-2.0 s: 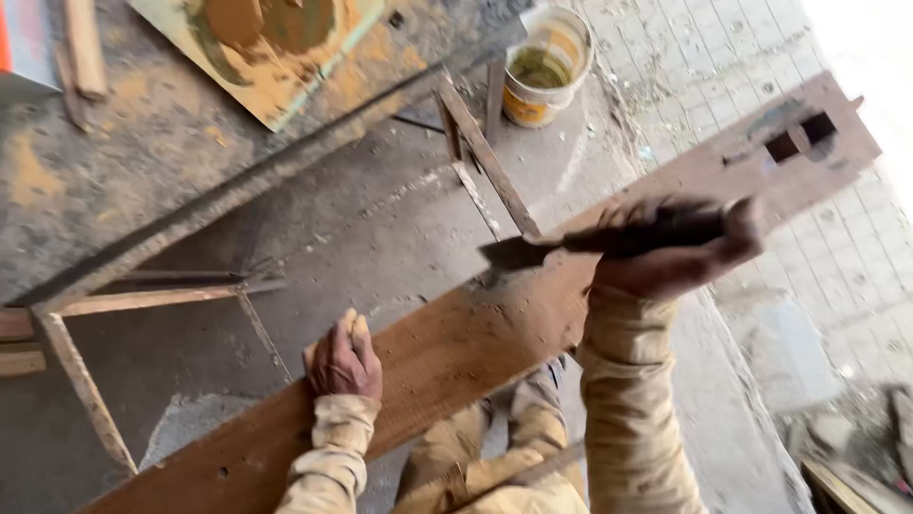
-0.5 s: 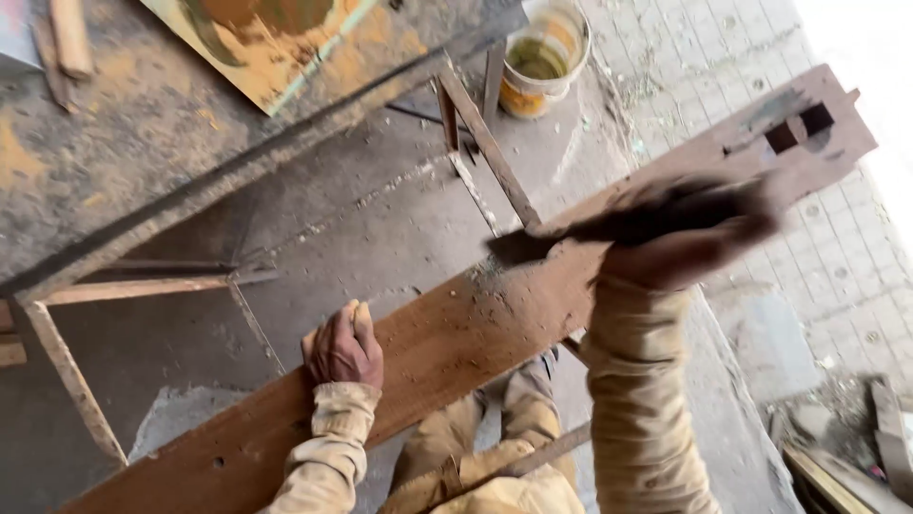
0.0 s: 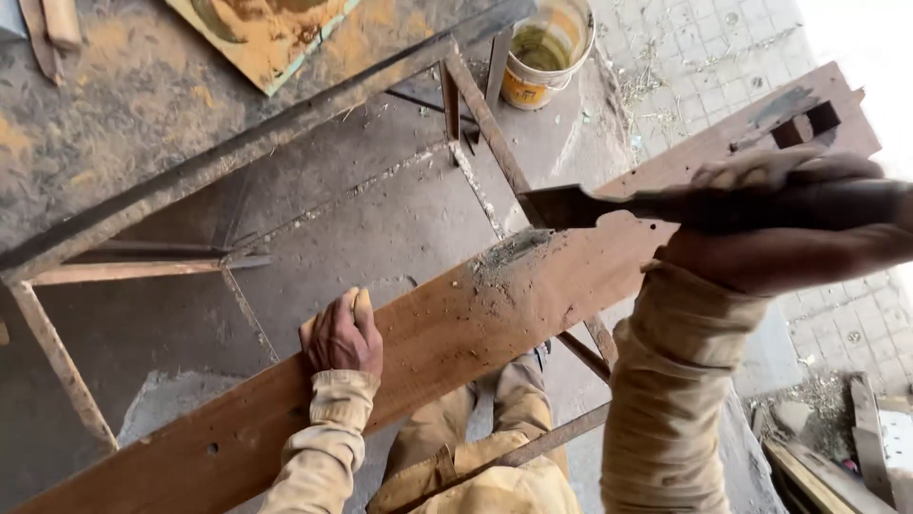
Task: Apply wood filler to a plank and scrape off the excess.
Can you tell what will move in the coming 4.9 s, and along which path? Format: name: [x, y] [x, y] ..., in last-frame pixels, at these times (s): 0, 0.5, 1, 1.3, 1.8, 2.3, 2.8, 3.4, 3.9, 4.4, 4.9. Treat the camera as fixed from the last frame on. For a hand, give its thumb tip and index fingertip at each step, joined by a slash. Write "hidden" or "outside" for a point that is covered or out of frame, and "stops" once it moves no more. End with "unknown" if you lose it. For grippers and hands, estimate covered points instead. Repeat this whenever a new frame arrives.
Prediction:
wide chisel with dark handle: [692, 207] [614, 229] [651, 214] [615, 208] [652, 205] [626, 213] [657, 219] [735, 228] [650, 241] [661, 243] [733, 253]
right hand: [837, 174]/[771, 182] [768, 187]/[693, 195] [789, 163]/[730, 164] [871, 161]/[797, 162] outside/[850, 162] [888, 226]/[830, 201] [811, 200]/[764, 186] [807, 217]/[737, 203] [771, 234]/[719, 218] [779, 250]/[714, 228] outside/[803, 249]

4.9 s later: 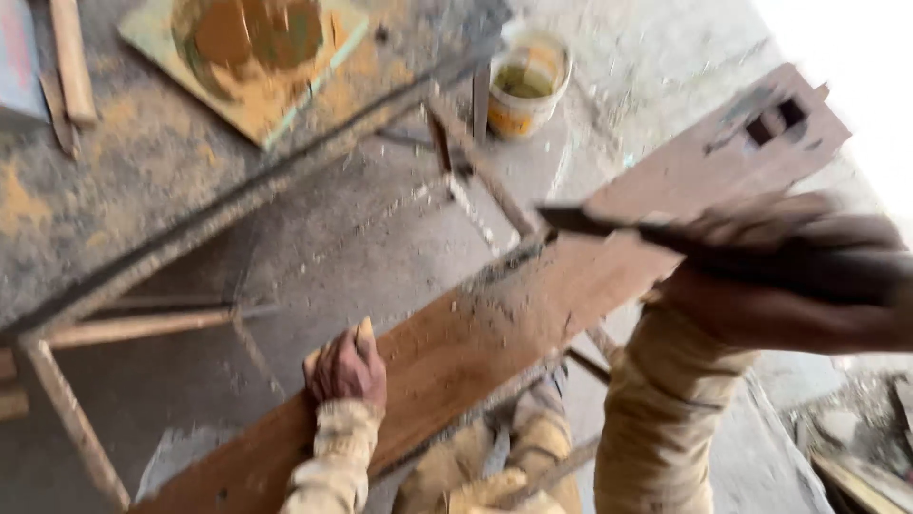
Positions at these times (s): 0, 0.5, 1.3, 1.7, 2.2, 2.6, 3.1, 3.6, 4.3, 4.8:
wide chisel with dark handle: [706, 250] [620, 237] [644, 220] [636, 231] [697, 226] [680, 228] [617, 237] [674, 219] [597, 220] [610, 199]
long wooden plank with mortise holes: [435, 357] [438, 352] [442, 355] [445, 366] [445, 365] [445, 363] [444, 360] [441, 359] [451, 367] [456, 367]
left hand: [366, 325]/[365, 339] [368, 321]/[366, 338] [374, 320]/[376, 344] [380, 323]/[376, 332] [378, 326]/[374, 327] [376, 325]/[367, 319] [372, 327]/[363, 320] [365, 327]/[361, 323] [386, 329]/[379, 326] [386, 333]/[371, 323]
right hand: [892, 320]/[769, 240] [771, 226]/[690, 214] [812, 196]/[729, 190] [805, 204]/[730, 196] [782, 222]/[705, 215] [823, 207]/[775, 206] [815, 229]/[741, 207] [799, 179]/[762, 182] [698, 120]/[641, 168] [704, 100]/[655, 134]

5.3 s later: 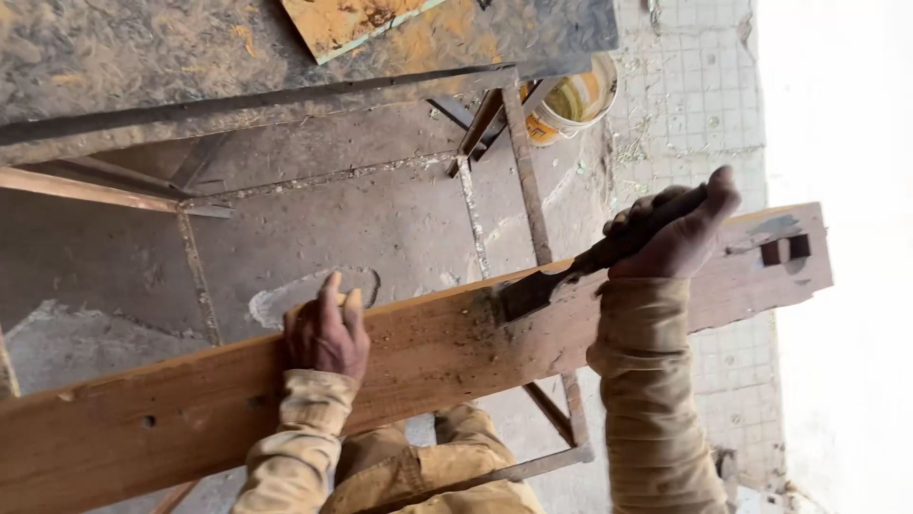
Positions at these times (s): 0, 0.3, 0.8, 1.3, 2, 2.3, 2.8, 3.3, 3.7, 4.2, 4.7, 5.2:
wide chisel with dark handle: [606, 253] [720, 227] [611, 246] [611, 250] [632, 248] [647, 237] [690, 236] [626, 247] [604, 266] [741, 436] outside [558, 375]
long wooden plank with mortise holes: [425, 353] [427, 351] [427, 350] [428, 350] [418, 357] [414, 354] [413, 352] [412, 349] [414, 352] [401, 344] [396, 338] [398, 335]
left hand: [353, 292]/[338, 273] [354, 292]/[337, 272] [356, 288]/[341, 271] [360, 291]/[343, 273] [355, 293]/[342, 277] [350, 289]/[337, 273] [349, 287]/[336, 271] [349, 283]/[336, 272] [350, 289]/[337, 275] [489, 294]/[449, 282] [414, 308]/[387, 279] [362, 331]/[344, 289]
right hand: [745, 180]/[683, 198] [776, 167]/[753, 177] [760, 179]/[693, 184] [751, 162]/[690, 192] [773, 188]/[691, 203] [802, 186]/[714, 211] [877, 177]/[781, 193] [756, 182]/[690, 202] [752, 209]/[669, 222] outside/[799, 433] [751, 484]/[707, 473] [532, 371]/[589, 324]

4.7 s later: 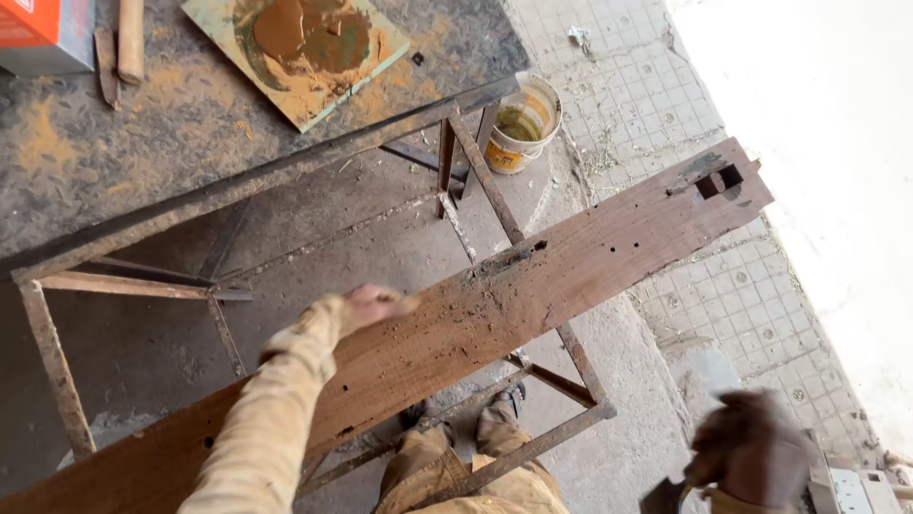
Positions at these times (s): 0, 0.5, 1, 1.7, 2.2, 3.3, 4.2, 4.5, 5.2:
wide chisel with dark handle: [699, 471] [562, 344] [557, 347] [626, 413] [684, 428] [682, 493] outside [653, 481] [576, 239]
long wooden plank with mortise holes: [414, 350] [414, 345] [421, 358] [437, 405] [448, 405] [419, 375] [391, 341] [388, 342] [400, 344]
left hand: [421, 314]/[397, 303] [383, 350]/[363, 323] [398, 379]/[351, 319] [410, 479]/[399, 436] [443, 457]/[435, 419] [399, 416]/[378, 336] [376, 334]/[343, 297] [378, 291]/[359, 287] [360, 277]/[346, 292]
right hand: [756, 389]/[721, 397] [536, 344]/[578, 293] [524, 360]/[580, 323] [605, 388]/[609, 405] [725, 352]/[682, 344] [715, 417]/[678, 412] [699, 446]/[670, 442] [761, 437]/[694, 427] [708, 200]/[656, 187]

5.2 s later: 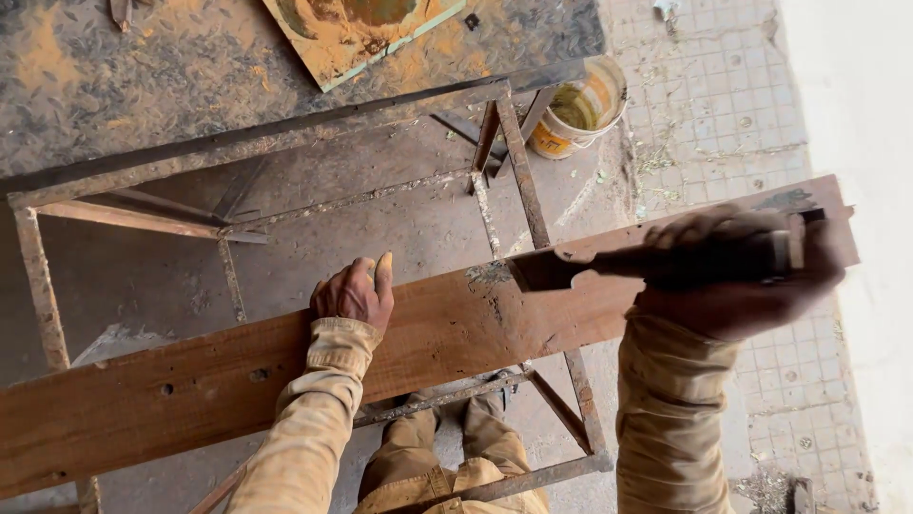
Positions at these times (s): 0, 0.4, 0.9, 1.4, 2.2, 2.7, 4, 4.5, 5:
wide chisel with dark handle: [649, 261] [630, 241] [634, 245] [692, 265] [700, 226] [615, 229] [588, 206] [595, 194] [604, 171]
left hand: [388, 259]/[371, 272] [390, 250]/[379, 262] [387, 252]/[381, 263] [387, 256]/[379, 267] [382, 253]/[372, 270] [384, 253]/[377, 271] [395, 261]/[388, 278] [392, 269]/[386, 287] [388, 270]/[380, 286]
right hand: [844, 243]/[771, 214] [796, 233]/[724, 213] [802, 240]/[717, 222] [887, 335]/[769, 272] [903, 297]/[773, 233] [767, 203]/[700, 202] [642, 113]/[634, 129] [647, 88]/[638, 130] [661, 62]/[645, 101]

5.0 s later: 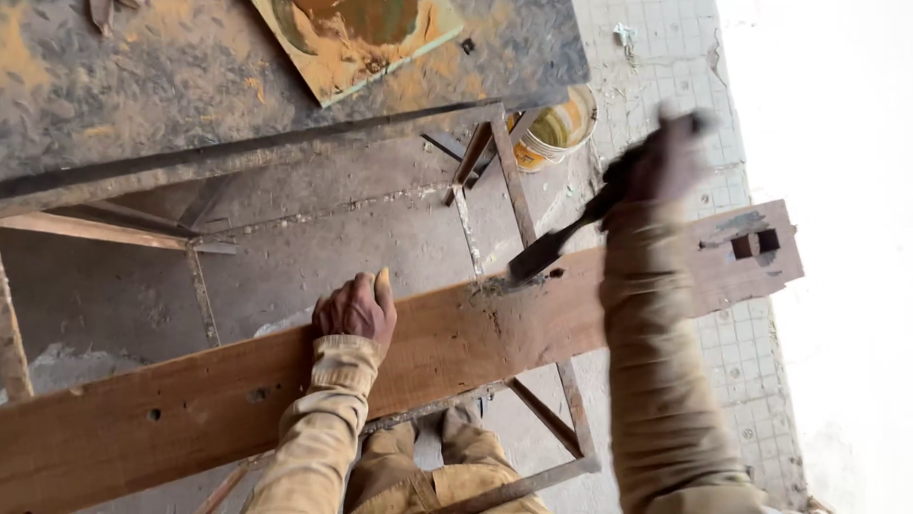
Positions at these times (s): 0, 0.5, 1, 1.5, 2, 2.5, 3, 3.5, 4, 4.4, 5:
wide chisel with dark handle: [605, 201] [679, 239] [734, 283] [737, 282] [686, 269] [666, 231] [678, 192] [596, 217] [605, 223] [592, 234] [658, 192]
long wooden plank with mortise holes: [421, 348] [422, 350] [420, 348] [418, 347] [434, 352] [441, 358] [445, 353] [451, 358] [447, 358] [450, 362] [444, 357]
left hand: [381, 280]/[370, 295] [384, 275]/[373, 291] [384, 272]/[369, 288] [378, 273]/[365, 289] [390, 281]/[377, 296] [393, 285]/[379, 290] stops
right hand: [670, 107]/[650, 141] [865, 212]/[739, 211] [756, 306]/[751, 291] [731, 295]/[726, 265] [840, 236]/[747, 238] [804, 147]/[716, 189] [787, 98]/[712, 121] [648, 100]/[632, 144] [665, 105]/[638, 150] [685, 113]/[643, 157] [768, 58]/[713, 122]

